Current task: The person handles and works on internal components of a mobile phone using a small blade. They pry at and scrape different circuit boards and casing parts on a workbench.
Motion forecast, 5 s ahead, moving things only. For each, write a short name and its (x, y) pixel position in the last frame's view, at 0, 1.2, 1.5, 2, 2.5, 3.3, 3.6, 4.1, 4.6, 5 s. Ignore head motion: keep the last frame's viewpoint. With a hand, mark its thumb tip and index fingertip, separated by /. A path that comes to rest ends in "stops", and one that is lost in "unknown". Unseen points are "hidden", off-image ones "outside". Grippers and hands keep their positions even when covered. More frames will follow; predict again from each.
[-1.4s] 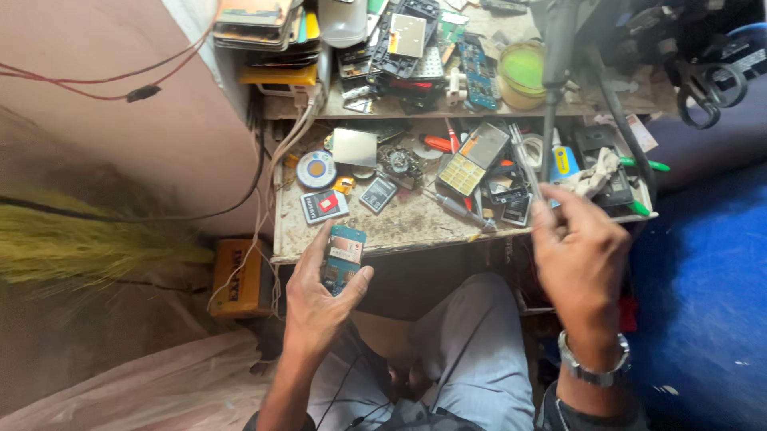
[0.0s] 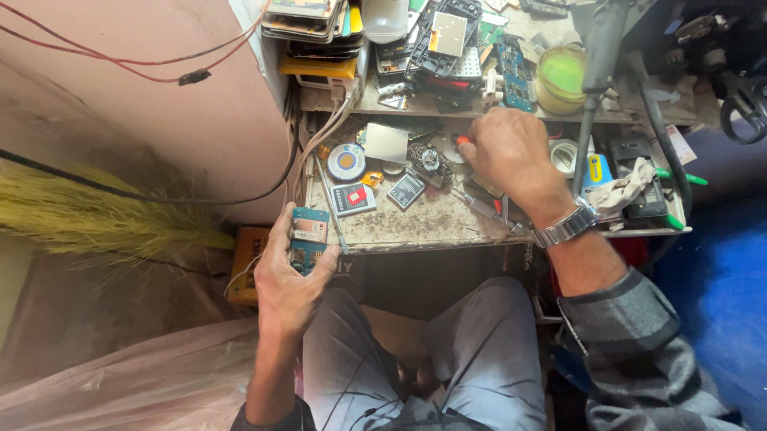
blue phone circuit board: (308, 241) (379, 248) (408, 246) (409, 231) (471, 157) (476, 123) (477, 122) (486, 131) (440, 185) (422, 204)
orange utility knife: (461, 142) (629, 107) (559, 173) (564, 135) (568, 137) (623, 166) (620, 170) (618, 174) (551, 195) (536, 224)
white keypad dome sheet: hidden (555, 154) (538, 196) (537, 152) (520, 174) hidden hidden hidden (470, 163) (470, 163)
metal shield cover with white label: (309, 230) (383, 238) (411, 236) (412, 219) (473, 147) (477, 118) (477, 118) (460, 147) (442, 177) (425, 197)
left hand: (335, 248)/(287, 205) (401, 261)/(360, 208) (431, 259)/(390, 206) (434, 242)/(392, 190) (498, 182)/(466, 117) (487, 143)/(462, 78) (480, 147)/(459, 90) (468, 156)/(468, 104) (468, 188)/(428, 146) (451, 210)/(413, 165)
right hand: (461, 146)/(480, 145) (684, 96)/(658, 90) (597, 157)/(576, 160) (591, 120)/(583, 110) (577, 134)/(571, 127) (652, 144)/(648, 138) (645, 145)/(638, 141) (637, 151)/(633, 143) (576, 193)/(553, 181) (527, 218)/(521, 209)

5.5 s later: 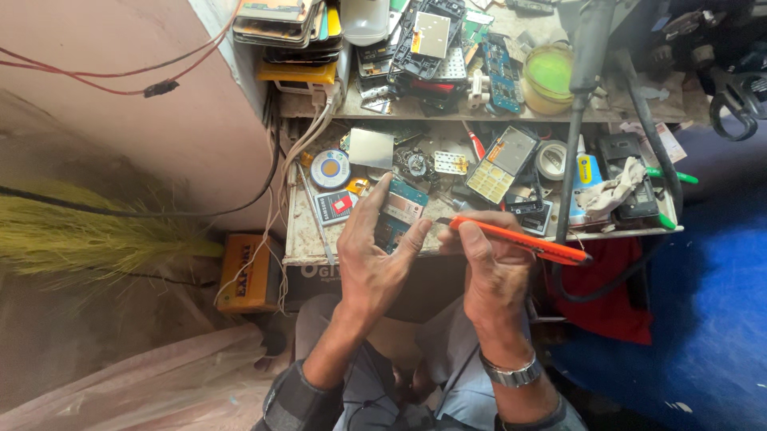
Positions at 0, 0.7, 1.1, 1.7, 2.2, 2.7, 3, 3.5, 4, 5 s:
orange utility knife: (519, 241) (503, 255) (503, 256) (499, 244) (498, 242) (437, 269) (449, 235) (472, 191) (473, 188) (434, 201)
left hand: (428, 224)/(385, 174) (428, 231)/(383, 184) (428, 232)/(381, 185) (433, 237)/(390, 189) (433, 236)/(393, 188) (420, 238)/(376, 187) (413, 240)/(375, 187) (417, 229)/(381, 179) (416, 228)/(386, 189) (410, 240)/(396, 184)
right hand: (467, 227)/(468, 213) (457, 231)/(455, 212) (457, 232)/(457, 211) (460, 229)/(453, 212) (464, 227)/(454, 211) (417, 230)/(428, 202) (410, 227)/(425, 208) (421, 214)/(420, 212) (423, 209)/(422, 206) (409, 212)/(419, 196)

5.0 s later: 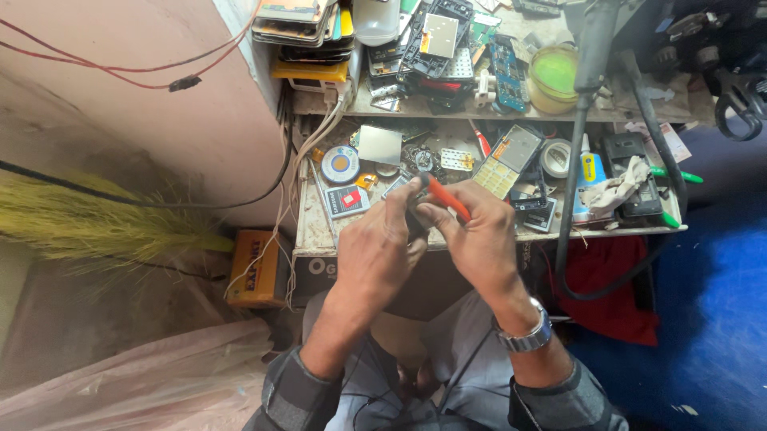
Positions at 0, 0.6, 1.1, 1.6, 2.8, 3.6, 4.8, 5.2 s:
orange utility knife: (446, 198) (412, 205) (427, 202) (424, 202) (421, 203) (425, 208) (429, 212) (517, 190)
metal shield cover with white label: hidden (424, 221) (427, 221) (429, 224) (431, 225) (434, 226) hidden (408, 190)
left hand: (421, 236)/(409, 179) (416, 240)/(395, 161) (419, 249)/(404, 156) (423, 253)/(410, 157) (428, 255)/(412, 158) (428, 254)/(411, 162) (427, 246)/(404, 160) (426, 218)/(405, 166)
right hand: (421, 208)/(432, 192) (425, 238)/(412, 190) (435, 244)/(426, 197) (436, 248)/(422, 198) (438, 245)/(430, 204) (444, 249)/(432, 204) (445, 233)/(431, 186) (509, 188)/(463, 202)

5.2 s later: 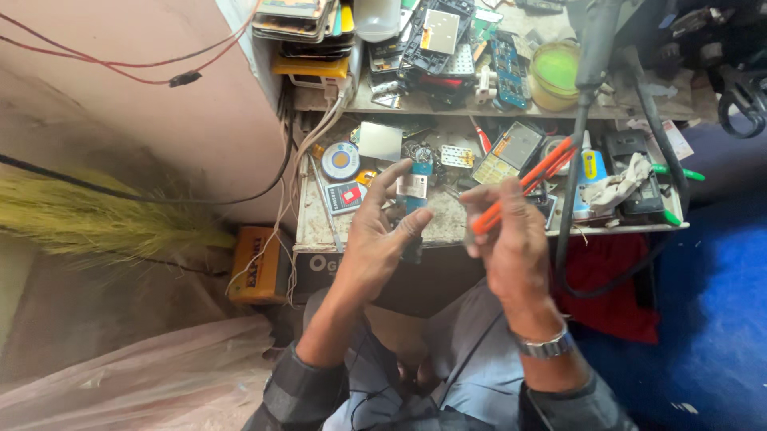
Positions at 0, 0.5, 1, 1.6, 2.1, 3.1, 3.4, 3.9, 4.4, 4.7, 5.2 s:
blue phone circuit board: (412, 206) (420, 230) (422, 228) (424, 233) (419, 234) (408, 218) (405, 215) (404, 207) (407, 197) (410, 187) (426, 197)
orange utility knife: (523, 187) (524, 235) (523, 240) (523, 226) (525, 208) (426, 242) (424, 255) (423, 247) (451, 209) (467, 179) (472, 169)
metal shield cover with white label: (412, 186) (410, 202) (413, 207) (413, 211) (411, 212) (409, 208) (407, 200) (410, 194) (411, 182) (412, 182) hidden
left hand: (431, 214)/(409, 162) (421, 218)/(404, 187) (419, 222)/(402, 198) (420, 224)/(403, 199) (417, 221)/(406, 196) (412, 224)/(395, 179) (407, 219)/(387, 166) (404, 210)/(391, 179) (409, 203)/(385, 170) (409, 201)/(394, 172) (410, 211)/(414, 160)
right hand: (515, 184)/(468, 198) (456, 214)/(459, 197) (451, 219)/(454, 204) (450, 216)/(450, 204) (474, 209)/(462, 200) (425, 223)/(426, 194) (423, 216)/(422, 197) (418, 211)/(422, 178) (419, 194)/(432, 174) (420, 193)/(418, 182) (420, 205)/(406, 185)

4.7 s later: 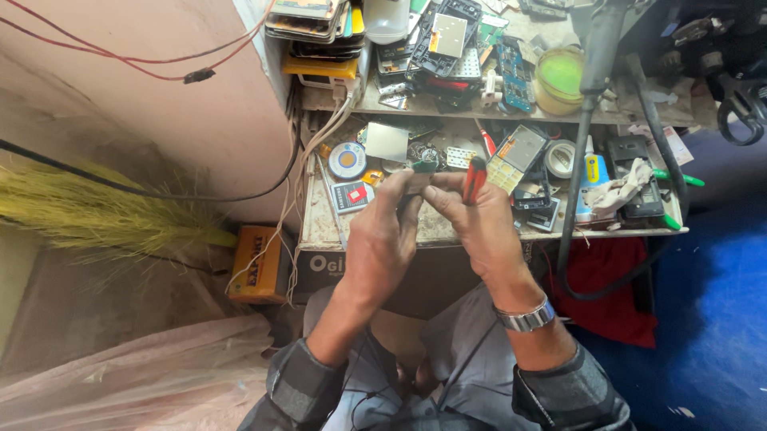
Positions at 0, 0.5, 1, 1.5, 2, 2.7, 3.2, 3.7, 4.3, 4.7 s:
blue phone circuit board: (419, 186) (438, 196) (404, 204) (403, 218) (423, 240) (439, 236) (445, 231) stops
orange utility knife: (475, 180) (480, 170) (520, 176) (500, 189) (491, 278) (495, 268) (508, 275) (528, 291) (532, 306) (509, 290)
small silver-backed LCD screen: (386, 141) (386, 141) (386, 141) (386, 141) (386, 141) (386, 141) (399, 146) (398, 128) (389, 220) (416, 233)
metal shield cover with white label: (419, 182) hidden hidden hidden (515, 178) stops
left hand: (417, 201)/(403, 171) (418, 210)/(424, 159) (407, 197)/(359, 142) (405, 211)/(363, 163) (422, 236)/(402, 215) (404, 237)/(397, 216) (372, 174)/(390, 127) (361, 151)/(375, 127) (380, 241)/(364, 223) (393, 252)/(396, 255)
right hand: (427, 192)/(425, 181) (428, 205)/(413, 185) (497, 164)/(502, 157) (515, 191)/(516, 151) (464, 268)/(460, 258) (455, 270)/(447, 280) (471, 276)/(455, 278) (485, 284)/(471, 281) (483, 287)/(465, 287) (467, 275)/(458, 270)

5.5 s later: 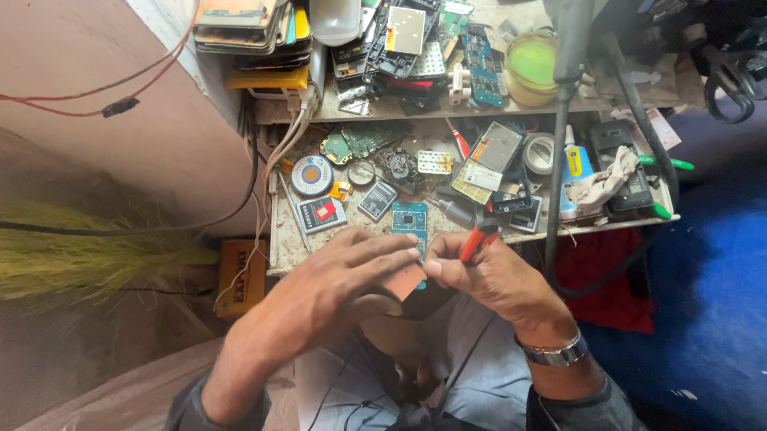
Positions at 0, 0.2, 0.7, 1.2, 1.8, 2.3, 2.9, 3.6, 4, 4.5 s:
blue phone circuit board: (410, 233) (410, 233) (410, 233) (414, 245) (410, 248) (412, 253) (411, 257) (452, 254) (433, 256) (419, 256)
orange utility knife: (478, 241) (481, 224) (552, 300) (466, 282) (464, 283) (468, 288) (475, 283) (542, 284) (510, 273) (483, 278)
small silver-backed LCD screen: (403, 278) (404, 257) (394, 224) (399, 222) (400, 225) (401, 226) (394, 222) (372, 225) (382, 207) (393, 212)
left hand: (394, 313)/(416, 252) (390, 291)/(414, 231) (397, 250)/(395, 203) (404, 252)/(397, 208) (400, 250)/(400, 214) (405, 250)/(404, 213) (379, 257)/(384, 207) (358, 238)/(353, 221) (368, 222)/(365, 201) (373, 227)/(382, 205)
right hand: (431, 266)/(433, 279) (437, 242)/(431, 251) (487, 286)/(473, 295) (423, 286)/(417, 291) (424, 286)/(421, 293) (426, 292)/(425, 300) (434, 292)/(435, 303) (485, 285)/(484, 300) (461, 286)/(461, 300) (441, 287)/(445, 300)

